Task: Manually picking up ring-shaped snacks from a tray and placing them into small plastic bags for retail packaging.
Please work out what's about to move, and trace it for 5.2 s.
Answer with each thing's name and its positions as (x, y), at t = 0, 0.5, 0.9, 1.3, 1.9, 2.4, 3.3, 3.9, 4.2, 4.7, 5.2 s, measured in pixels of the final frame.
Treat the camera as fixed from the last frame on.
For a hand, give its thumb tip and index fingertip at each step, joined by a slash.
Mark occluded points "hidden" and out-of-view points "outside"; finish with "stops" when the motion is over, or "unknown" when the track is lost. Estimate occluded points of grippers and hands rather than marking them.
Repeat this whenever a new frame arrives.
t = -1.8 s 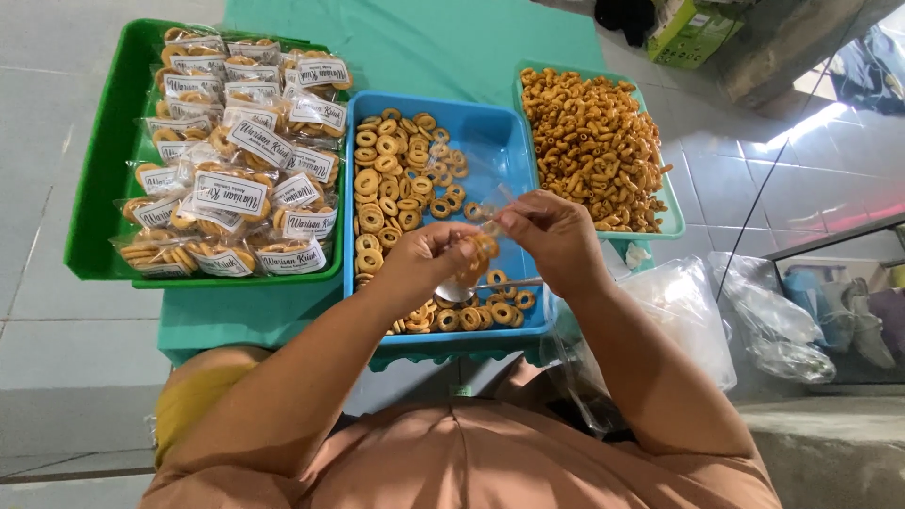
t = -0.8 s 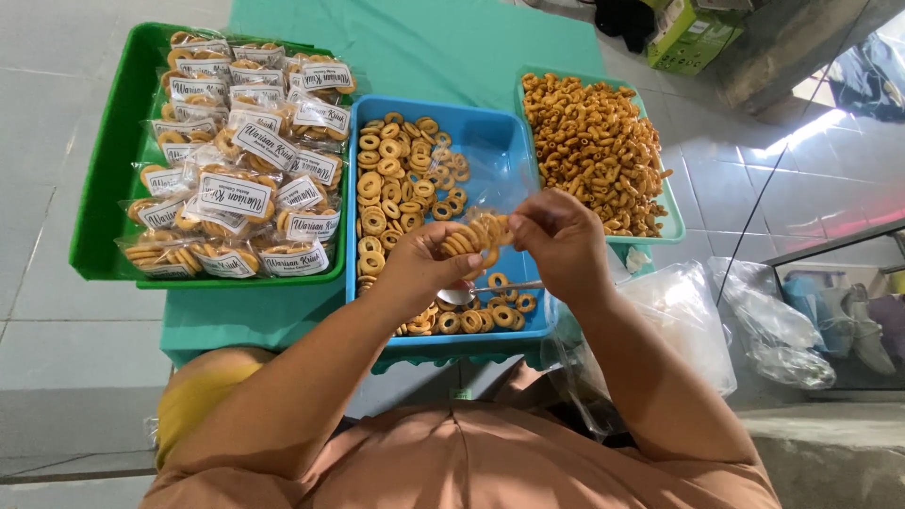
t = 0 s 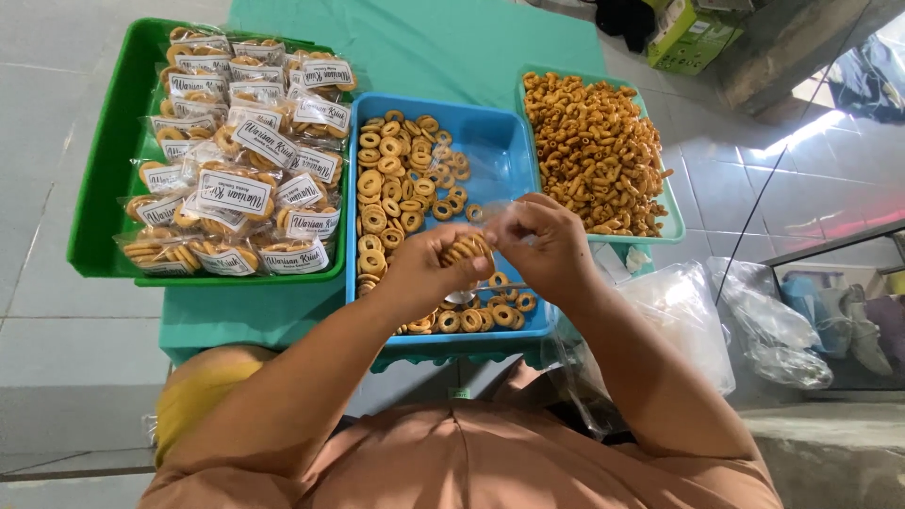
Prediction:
small clear plastic bag of ring snacks: (471, 247) (470, 255) (466, 251) (454, 241) (467, 219) (454, 248) (481, 251) (477, 261) (472, 258) (499, 276) (486, 263)
left hand: (487, 265)/(483, 244) (483, 257)/(478, 247) (488, 259)/(480, 243) (463, 227)/(466, 222) (461, 231)/(461, 210) (454, 247)/(461, 202) (497, 268)/(494, 250) (493, 275)/(493, 250) (483, 277)/(484, 266) (483, 272)/(501, 263) (490, 265)/(494, 250)
right hand: (495, 220)/(503, 238) (498, 235)/(493, 241) (500, 237)/(501, 246) (482, 255)/(485, 214) (498, 231)/(496, 216) (485, 263)/(482, 236) (498, 253)/(503, 242) (495, 262)/(490, 237) (497, 257)/(496, 228) (527, 255)/(542, 211) (510, 258)/(526, 214)

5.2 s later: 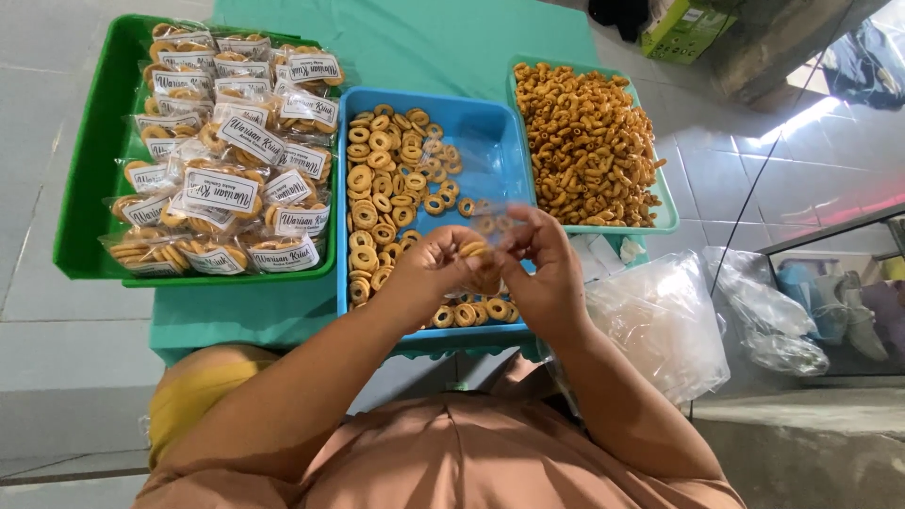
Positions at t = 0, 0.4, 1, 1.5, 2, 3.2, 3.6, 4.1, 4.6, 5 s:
small clear plastic bag of ring snacks: (478, 257) (473, 249) (468, 264) (476, 275) (473, 274) (458, 265) (456, 256) (447, 248) (475, 246) (482, 257)
white printed paper label: hidden hidden hidden hidden hidden hidden hidden hidden (544, 270) (513, 278)
left hand: (481, 260)/(486, 244) (471, 252)/(481, 236) (491, 255)/(494, 244) (473, 256)/(479, 240) (491, 269)/(497, 259) (465, 242)/(469, 231) (453, 232)/(461, 232) (463, 244)/(462, 233) (459, 262)/(475, 225) (462, 272)/(492, 227)
right hand: (502, 252)/(517, 208) (473, 270)/(504, 212) (491, 264)/(498, 220) (493, 255)/(487, 254) (498, 252)/(495, 251) (560, 253)/(564, 256) (559, 272)/(564, 258) (583, 243)/(575, 244) (579, 257)/(564, 206) (539, 267)/(519, 226)

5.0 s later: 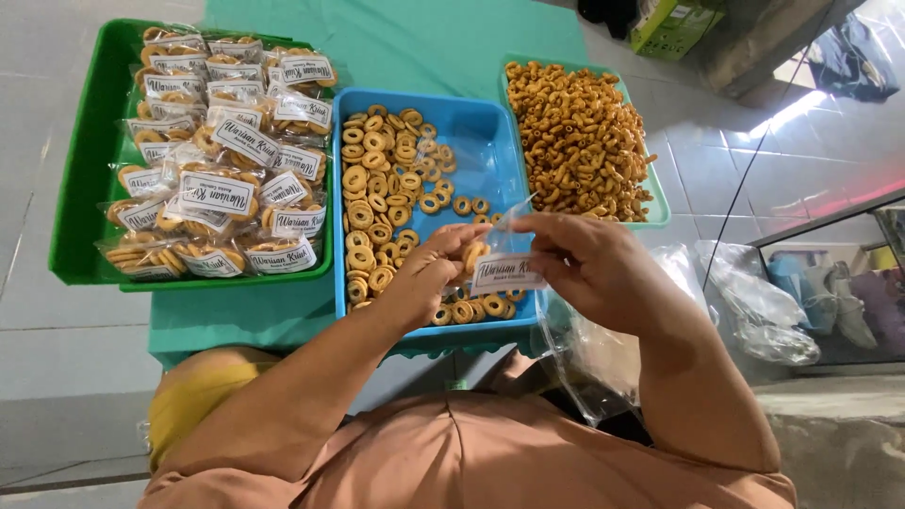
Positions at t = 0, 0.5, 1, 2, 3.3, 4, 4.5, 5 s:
white printed paper label: (509, 273) (512, 269) (605, 235) (570, 238) (542, 258) (528, 265) stops
left hand: (458, 268)/(487, 224) (464, 249)/(482, 231) (453, 241)/(456, 227) (458, 243)/(456, 227) (462, 247)/(456, 229) (465, 249)/(458, 230) (469, 266)/(453, 217) (459, 265)/(427, 197)
right hand: (534, 261)/(514, 221) (534, 250)/(527, 252) (644, 224)/(633, 213) (594, 220)/(594, 210) (565, 238)/(562, 227) (563, 255)/(561, 243) (540, 265)/(543, 247) (560, 262)/(561, 251)

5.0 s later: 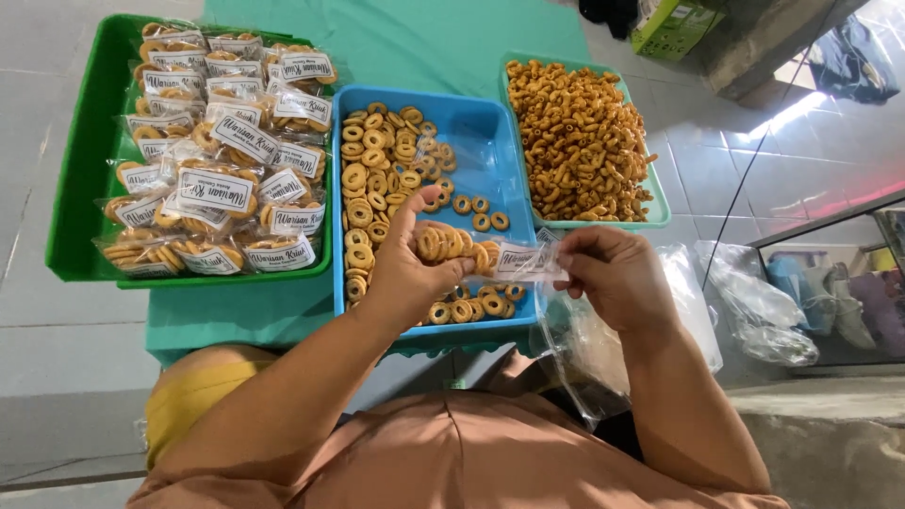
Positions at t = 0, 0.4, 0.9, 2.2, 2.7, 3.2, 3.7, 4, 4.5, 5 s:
small clear plastic bag of ring snacks: (467, 250) (465, 253) (466, 253) (457, 257) (457, 255) (457, 255) (457, 261) (461, 261) (479, 291) (504, 285)
white printed paper label: (523, 262) (518, 263) (521, 262) (501, 266) (499, 264) (501, 267) (484, 264) (475, 263) (484, 286) hidden
left hand: (458, 263)/(426, 195) (476, 274)/(424, 185) (451, 242)/(455, 217) (432, 220)/(456, 228) (460, 248)/(462, 226) (470, 260)/(463, 222) (449, 234)/(463, 226) (457, 241)/(464, 229) (474, 264)/(490, 255) (486, 280)/(494, 237)
right hand: (559, 260)/(559, 250) (552, 264)/(551, 247) (559, 264)/(559, 247) (571, 297)/(533, 275) (561, 301)/(520, 277) (573, 301)/(530, 281) (562, 306)/(527, 271) (563, 305)/(533, 280) (520, 292)/(521, 283) (535, 255)/(527, 258)

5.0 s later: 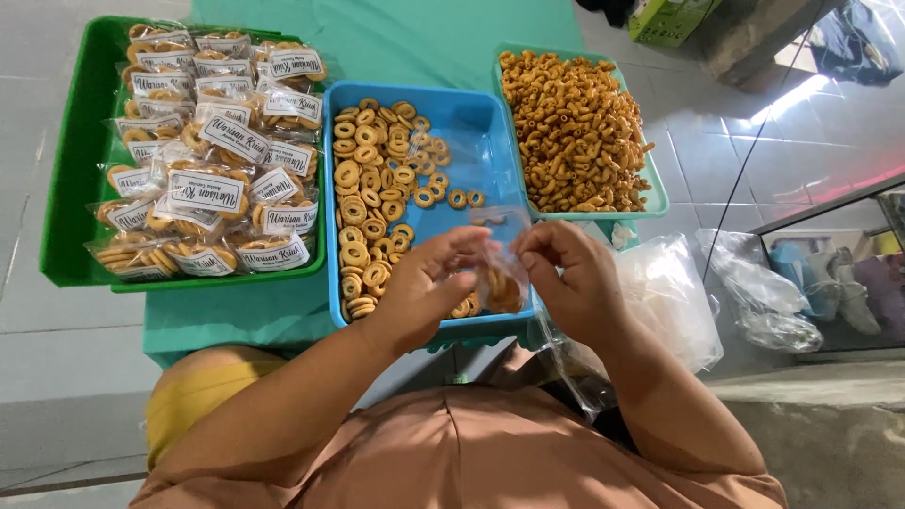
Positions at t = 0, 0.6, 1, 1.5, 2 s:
small clear plastic bag of ring snacks: (499, 280) (480, 285) (476, 294) (484, 316) (501, 271)
left hand: (481, 276)/(488, 231) (460, 251)/(476, 243) (474, 270)/(483, 233) (463, 276)/(488, 286) (488, 291)/(501, 279)
right hand: (530, 249)/(522, 252) (512, 267)/(504, 263) (511, 270)/(508, 263) (518, 280)/(504, 282) (514, 285)/(504, 269)

